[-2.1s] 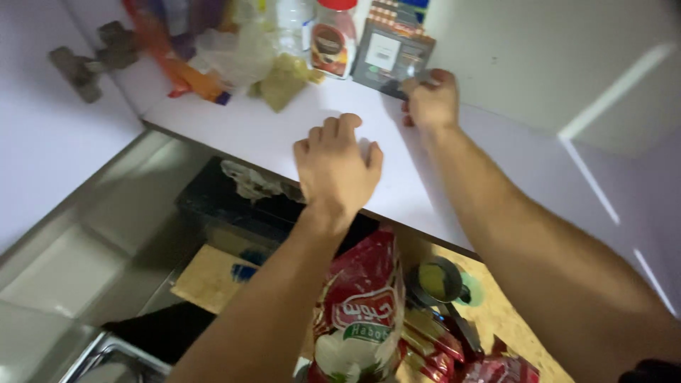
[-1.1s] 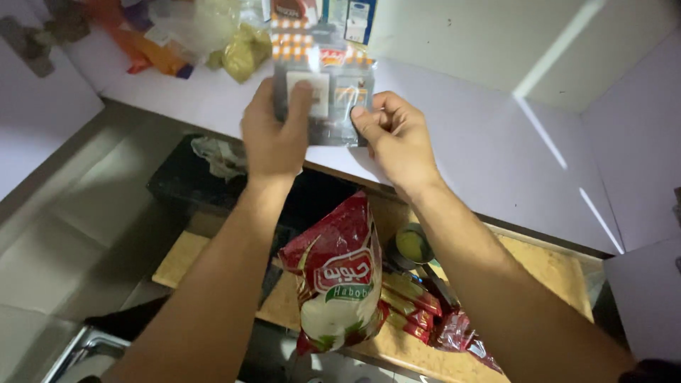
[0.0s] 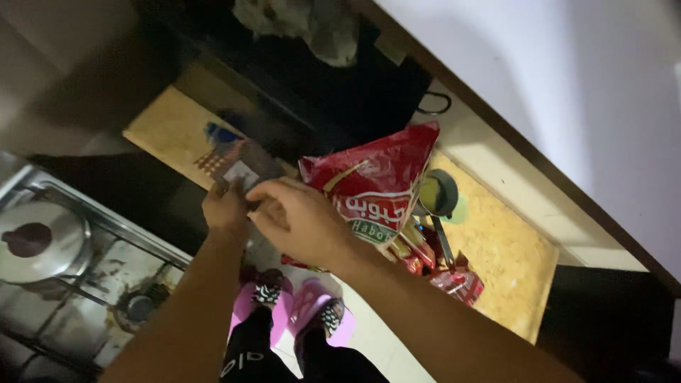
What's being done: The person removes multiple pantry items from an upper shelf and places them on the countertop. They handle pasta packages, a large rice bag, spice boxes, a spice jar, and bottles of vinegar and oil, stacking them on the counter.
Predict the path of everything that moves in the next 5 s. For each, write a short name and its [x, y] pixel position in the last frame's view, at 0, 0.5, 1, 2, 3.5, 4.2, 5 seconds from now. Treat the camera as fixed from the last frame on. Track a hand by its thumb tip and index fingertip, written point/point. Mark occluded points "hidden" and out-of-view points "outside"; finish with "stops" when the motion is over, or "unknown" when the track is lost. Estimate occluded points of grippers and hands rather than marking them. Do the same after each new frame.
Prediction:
gray spice packet with orange checkered top: [240, 170] [327, 187] stops
blue spice packet: hidden hidden hidden hidden [644, 33] [274, 155] [253, 169]
left hand: [236, 179]/[236, 176] [240, 175]/[238, 178] [333, 97]/[330, 84] outside [472, 42]/[460, 38] [263, 161]/[258, 163] [237, 180]/[232, 180]
right hand: [253, 218]/[254, 196] [255, 236]/[252, 213] [386, 154]/[387, 119] outside outside [386, 13]/[395, 12] [368, 4]/outside

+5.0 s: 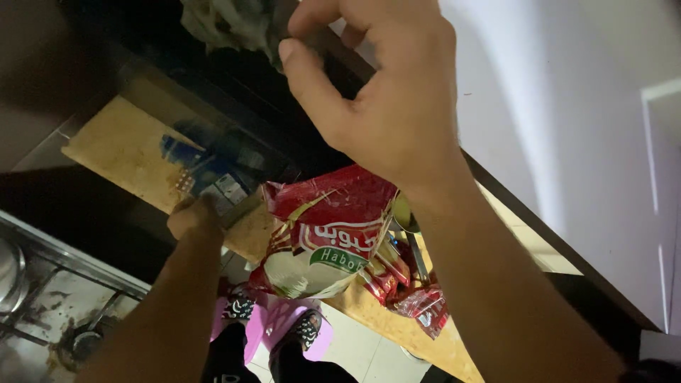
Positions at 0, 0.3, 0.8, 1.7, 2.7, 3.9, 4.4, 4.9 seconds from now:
blue spice packet: [221, 186] [280, 199] stops
Nescafe jar with red lid: outside outside outside outside outside hidden [99, 260] [144, 219]
left hand: [203, 198]/[198, 197] [207, 214]/[195, 214] [298, 158]/[290, 142] outside outside [218, 266]/[161, 206] [167, 193]/[131, 181] [190, 184]/[150, 172]
right hand: [309, 53]/[307, 44] [303, 61]/[317, 51] [422, 112]/[435, 85] outside outside [179, 313]/[193, 185] [178, 312]/[185, 258] [187, 281]/[192, 236]

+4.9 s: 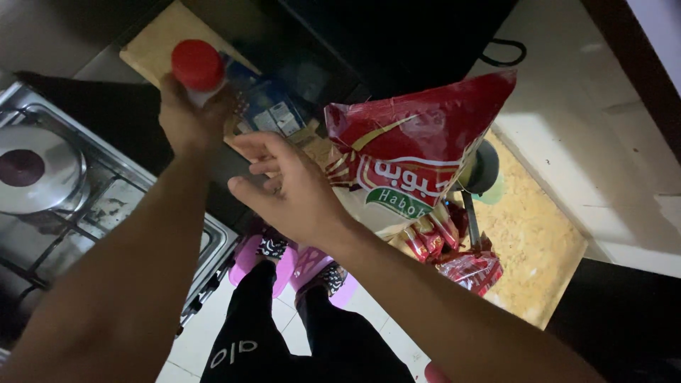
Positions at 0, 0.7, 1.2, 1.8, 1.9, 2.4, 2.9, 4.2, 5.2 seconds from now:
Nescafe jar with red lid: [201, 77] [306, 101] stops
left hand: [230, 94]/[188, 74] [220, 128]/[182, 96] outside unknown
right hand: [234, 187]/[240, 140] [234, 182]/[241, 122] [660, 73]/outside unknown

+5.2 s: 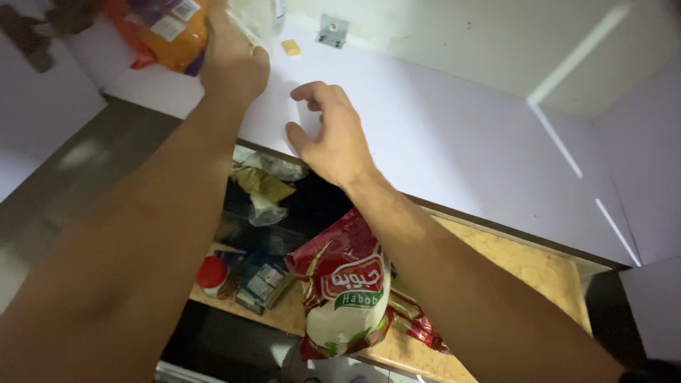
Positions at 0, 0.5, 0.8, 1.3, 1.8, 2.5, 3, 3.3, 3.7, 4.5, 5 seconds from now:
clear plastic bag of greenish spice: [250, 21] [261, 21] [263, 24] [276, 42] [194, 129] [207, 176] [229, 173] stops
purple and orange bag: [170, 27] [170, 27] [170, 27] [170, 27] [170, 27] [170, 27] [170, 27] [170, 27] [170, 27] [190, 8] [206, 45]
left hand: [255, 47]/[222, 2] [254, 42]/[242, 41] [257, 36]/[249, 40] [254, 45]/[248, 21] [180, 121]/[149, 98] [193, 184]/[176, 172] [198, 191]/[176, 171] [199, 147]/[184, 131] [191, 54]/[168, 24] [197, 28]/[164, 21] [162, 46]/[163, 34]
right hand: [290, 127]/[297, 93] [294, 128]/[300, 96] [297, 129]/[303, 99] [298, 127]/[304, 101] [291, 135]/[296, 110] [260, 157]/[263, 125] [262, 156]/[265, 122] [263, 150]/[266, 117] [273, 149]/[279, 118] [275, 142]/[283, 109] [273, 134]/[289, 101]

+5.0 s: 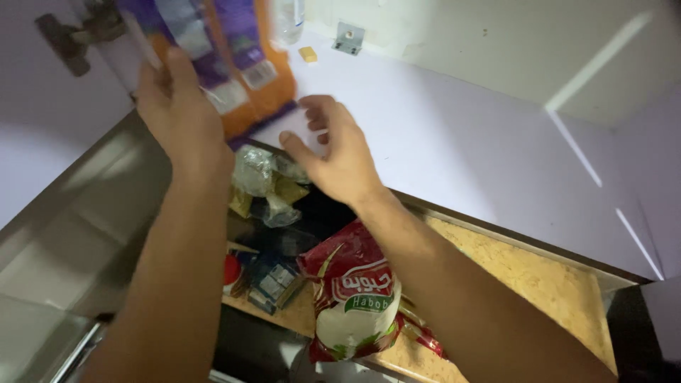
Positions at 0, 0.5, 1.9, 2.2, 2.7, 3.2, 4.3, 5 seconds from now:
purple and orange bag: [218, 53] [222, 112] [237, 202] [250, 200] [247, 200] [243, 204] [187, 250] [240, 204]
left hand: [176, 56]/[177, 44] [173, 116]/[189, 103] [199, 220]/[212, 206] [216, 217]/[226, 205] [212, 220]/[221, 207] [210, 224]/[220, 211] [156, 282]/[166, 265] [246, 219]/[244, 208]
right hand: [285, 139]/[301, 105] [289, 130]/[300, 96] [275, 198]/[276, 202] [288, 204]/[285, 204] [287, 203]/[285, 202] [286, 209]/[282, 205] [252, 260]/[254, 248] [281, 239]/[298, 210]

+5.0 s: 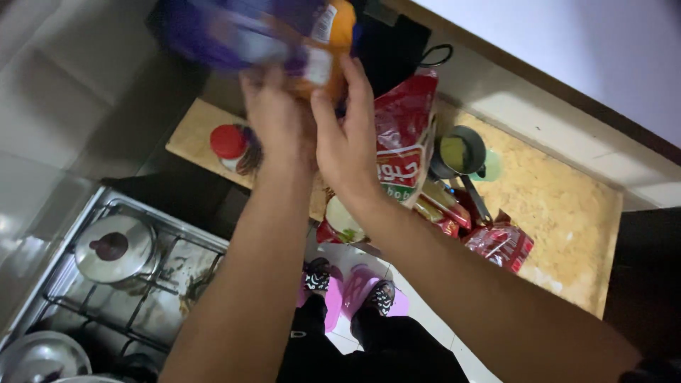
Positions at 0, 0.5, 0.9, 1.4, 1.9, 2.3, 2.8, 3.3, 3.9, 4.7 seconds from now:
purple and orange bag: [266, 37] [305, 18] [311, 33] stops
red and orange pouch: hidden hidden hidden outside outside outside [218, 29] [199, 195] [202, 154] [277, 145]
left hand: [273, 61]/[270, 46] [312, 72]/[288, 56] [229, 9]/outside outside outside outside [206, 108]/[180, 89] [181, 216]/[185, 207] [199, 164]/[180, 154] [288, 166]/[293, 152]
right hand: [319, 94]/[346, 56] [333, 80]/[352, 45] [300, 51]/outside outside outside outside [301, 31]/outside [250, 192]/[246, 178] [237, 182]/[243, 179] [280, 182]/[285, 150]

